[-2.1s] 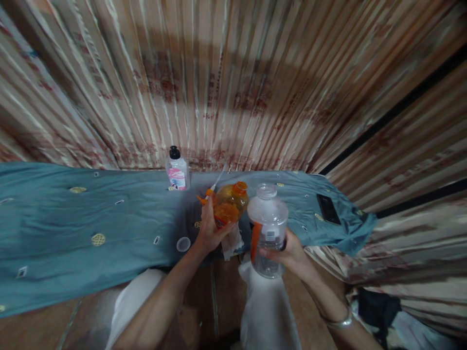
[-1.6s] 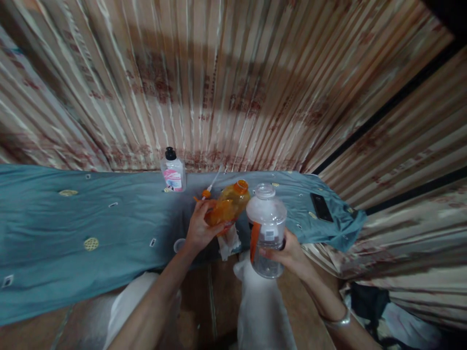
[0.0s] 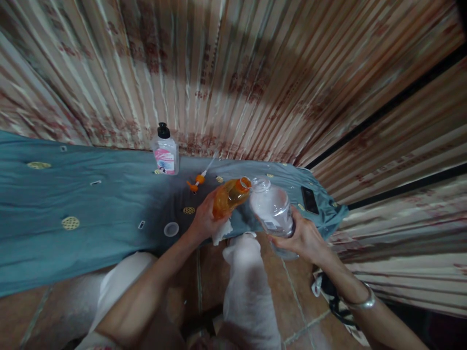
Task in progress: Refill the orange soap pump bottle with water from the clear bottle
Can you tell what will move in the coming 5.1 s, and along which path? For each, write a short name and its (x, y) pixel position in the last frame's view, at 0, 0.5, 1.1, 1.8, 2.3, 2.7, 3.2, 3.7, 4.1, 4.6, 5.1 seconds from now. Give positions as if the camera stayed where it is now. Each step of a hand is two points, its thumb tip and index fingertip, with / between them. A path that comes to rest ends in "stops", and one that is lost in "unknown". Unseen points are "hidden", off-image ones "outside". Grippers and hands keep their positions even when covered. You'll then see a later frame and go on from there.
orange translucent soap bottle: (231, 196) (232, 196) (234, 198) (234, 198) (229, 191) (225, 188) stops
large clear plastic bottle: (275, 212) (283, 212) (288, 214) (289, 213) (282, 202) (280, 201) (281, 200) (283, 201) stops
right hand: (270, 234)/(277, 204) (277, 229)/(286, 199) (285, 233)/(291, 203) (286, 232)/(290, 204) (281, 221)/(284, 192) (275, 218)/(276, 191) (277, 218)/(278, 193) (279, 218)/(280, 192) stops

